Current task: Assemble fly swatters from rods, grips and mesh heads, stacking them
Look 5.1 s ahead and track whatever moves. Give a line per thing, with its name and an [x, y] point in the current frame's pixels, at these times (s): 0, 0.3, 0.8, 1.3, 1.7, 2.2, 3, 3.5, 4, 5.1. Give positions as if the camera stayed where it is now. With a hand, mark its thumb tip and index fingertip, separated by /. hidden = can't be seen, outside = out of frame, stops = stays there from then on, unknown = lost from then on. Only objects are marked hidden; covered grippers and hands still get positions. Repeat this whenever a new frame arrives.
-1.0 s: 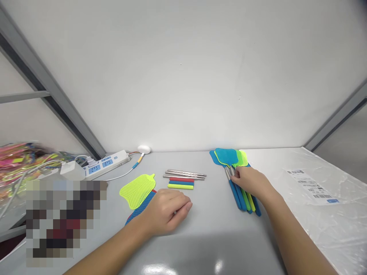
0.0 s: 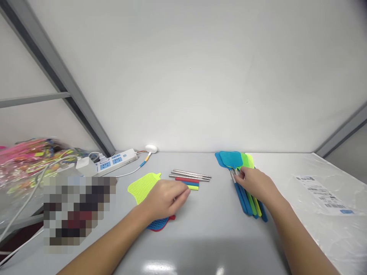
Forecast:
telescopic metal rod: [190, 178] [190, 178] [190, 178] [190, 178] [190, 178] [190, 178] [190, 178] [190, 178] [190, 180] [220, 175]
yellow-green handle grip: [189, 188] [189, 188] [189, 188] [189, 188] [189, 188] [189, 188] [189, 188] [189, 188] [190, 191] [192, 196]
left hand: [186, 192]/[183, 199] [181, 185]/[179, 188] [187, 190]/[186, 196] [190, 195]/[188, 201] [189, 195]/[189, 200] [189, 195]/[189, 199] [181, 182]/[180, 186] [181, 186]/[181, 188] [185, 193]/[185, 193] [186, 193]/[187, 194]
right hand: [237, 175]/[244, 182] [215, 181]/[218, 186] [242, 172]/[246, 180] [238, 177]/[242, 183] [243, 178]/[246, 183] [240, 175]/[245, 181] [246, 176]/[250, 183] [213, 179]/[212, 181] [212, 176]/[212, 179] [236, 158]/[235, 163]

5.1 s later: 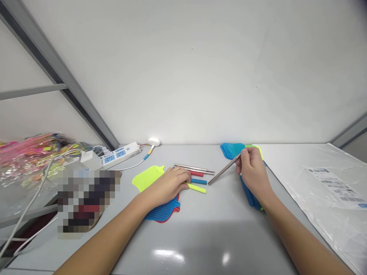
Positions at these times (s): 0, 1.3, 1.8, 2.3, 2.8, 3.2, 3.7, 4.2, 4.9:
telescopic metal rod: [227, 167] [232, 169] [227, 172] [237, 161] [238, 162] [238, 171] [215, 179] [226, 173] [229, 183]
blue handle grip: [197, 181] [198, 184] [204, 193] [199, 176] [197, 177] [198, 179] [193, 185] [220, 196] [219, 199]
yellow-green handle grip: [197, 189] [196, 179] stops
left hand: [190, 185]/[191, 186] [195, 186]/[195, 185] [201, 199]/[200, 196] [192, 178]/[197, 176] [192, 180]/[195, 179] [192, 179]/[193, 183] [188, 181]/[194, 177] [178, 170]/[185, 168] [182, 173]/[188, 172]
right hand: [243, 149]/[242, 155] [244, 155]/[245, 158] [230, 164]/[233, 169] [245, 152]/[235, 161] [248, 153]/[237, 161] [248, 162]/[236, 169] [218, 174]/[207, 181] [225, 174]/[225, 186] [223, 179]/[216, 189]

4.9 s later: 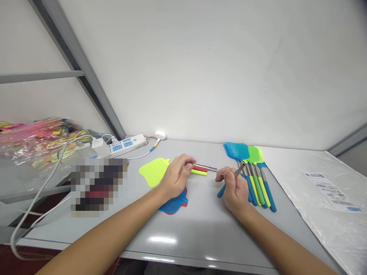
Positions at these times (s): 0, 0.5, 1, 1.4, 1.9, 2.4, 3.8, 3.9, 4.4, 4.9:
telescopic metal rod: [237, 173] [234, 176] [227, 187] [193, 209] [188, 208] [190, 205] [209, 171] [206, 171] [206, 174] [205, 174]
blue handle grip: [222, 191] [221, 192] [218, 198] [219, 198] [222, 199] [224, 201] hidden hidden hidden hidden
blue mesh swatter head: [172, 201] [172, 201] [172, 201] [172, 201] [172, 201] [173, 194] [181, 163] [179, 164] stops
left hand: [190, 164]/[195, 164] [190, 164]/[194, 164] [188, 162]/[193, 165] [185, 158]/[191, 162] [184, 157]/[189, 161] [180, 154]/[186, 158] [183, 158]/[187, 156] [183, 159]/[187, 157] [183, 162]/[188, 161] [182, 161]/[186, 161]
right hand: [228, 173]/[220, 182] [227, 177]/[222, 187] [220, 186]/[217, 194] [195, 206]/[190, 203] [191, 199]/[190, 198] [194, 198]/[190, 195] [212, 174]/[209, 175] [211, 175]/[209, 178] [208, 177]/[205, 175] [208, 178]/[207, 176]

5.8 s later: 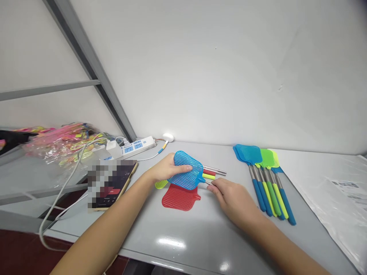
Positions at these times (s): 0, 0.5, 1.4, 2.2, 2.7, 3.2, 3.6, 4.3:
telescopic metal rod: [210, 184] [206, 174] [209, 182] [206, 178] [209, 178] [196, 169] [199, 165] [190, 162]
blue handle grip: hidden [221, 186] [228, 215] [229, 216] [230, 216] [235, 226] [238, 223] hidden
blue mesh swatter head: [186, 170] [184, 150] [193, 149] [182, 142] [189, 141] [164, 126] [169, 121] [135, 117]
left hand: [192, 169]/[196, 168] [181, 145]/[184, 144] [207, 169]/[214, 176] [199, 161]/[204, 166] [209, 172]/[215, 178] [186, 149]/[191, 154] [210, 174]/[215, 181] [176, 144]/[180, 148]
right hand: [211, 186]/[212, 192] [212, 183]/[209, 187] [212, 177]/[208, 199] [206, 184]/[212, 200] [209, 179]/[208, 194] [206, 185]/[212, 202] [208, 179]/[214, 200] [228, 198]/[247, 214]

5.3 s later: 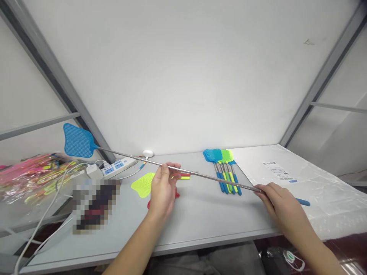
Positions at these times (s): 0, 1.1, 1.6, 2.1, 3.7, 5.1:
telescopic metal rod: [181, 170] [178, 182] [182, 189] [186, 190] [214, 200] [209, 177]
blue handle grip: [295, 200] [266, 196] hidden hidden hidden [212, 195]
blue mesh swatter head: [79, 141] [83, 164] [76, 161] [77, 182] [159, 195] [201, 148]
left hand: [163, 162]/[170, 163] [156, 176]/[161, 177] [146, 178]/[155, 176] [150, 184]/[157, 180] [162, 192]/[165, 188] [208, 215]/[212, 201]

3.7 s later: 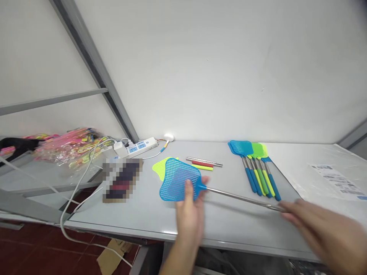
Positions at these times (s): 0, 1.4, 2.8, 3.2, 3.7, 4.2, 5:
telescopic metal rod: [244, 199] [240, 171] [264, 162] hidden hidden hidden hidden
blue handle grip: hidden [244, 193] [270, 179] hidden hidden hidden hidden
blue mesh swatter head: [180, 181] [234, 135] [260, 145] [260, 145] [249, 145] [238, 145] [241, 146]
bunch of blue and green fly swatters: [255, 166] [255, 166] [255, 166] [254, 160] [246, 161] [240, 160] [244, 162]
left hand: [186, 179]/[187, 174] [238, 216]/[243, 200] [236, 216]/[234, 200] [237, 217]/[235, 200] [241, 221]/[237, 204] stops
right hand: [287, 213]/[281, 205] [246, 202]/[234, 202] [270, 175]/[270, 171] [252, 173]/[277, 163] [243, 160]/[251, 155] [234, 161]/[244, 153] [243, 159]/[248, 158]

